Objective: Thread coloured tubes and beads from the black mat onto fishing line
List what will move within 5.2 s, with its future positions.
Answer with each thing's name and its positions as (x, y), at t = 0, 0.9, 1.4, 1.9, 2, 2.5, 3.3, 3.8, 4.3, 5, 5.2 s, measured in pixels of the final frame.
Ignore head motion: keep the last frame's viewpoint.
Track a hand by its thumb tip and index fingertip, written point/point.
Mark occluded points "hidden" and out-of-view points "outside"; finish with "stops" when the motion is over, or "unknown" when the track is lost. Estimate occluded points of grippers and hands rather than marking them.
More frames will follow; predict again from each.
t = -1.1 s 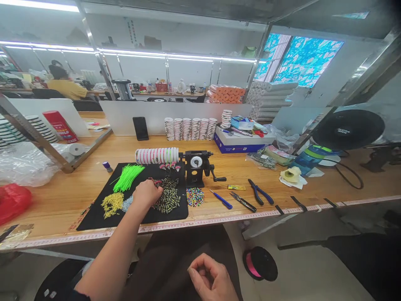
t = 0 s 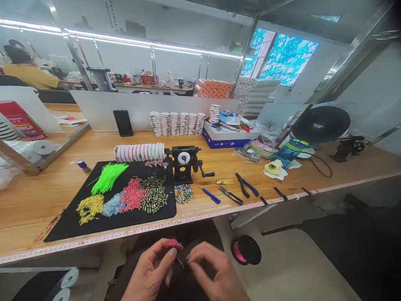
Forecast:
bunch of pink beads on wire loops: (174, 244) (180, 256) (175, 254) (180, 264) (181, 264) (183, 262) (184, 261) (178, 256) (172, 253) (182, 252) (178, 255)
left hand: (178, 247)/(179, 249) (191, 255)/(191, 259) (189, 250)/(185, 266) (192, 259)/(191, 269) (192, 260)/(191, 269) (198, 260)/(191, 272) (194, 265)/(194, 270) (194, 258)/(191, 270) (190, 253)/(186, 266) (191, 254)/(187, 268) (190, 257)/(182, 274)
right hand: (191, 263)/(190, 270) (197, 254)/(195, 265) (195, 256)/(194, 264) (200, 250)/(195, 255) (200, 251)/(195, 256) (198, 259)/(194, 263) (203, 250)/(199, 257) (198, 263)/(195, 266) (202, 266)/(194, 247) (204, 239)/(205, 246) (195, 250)/(196, 258)

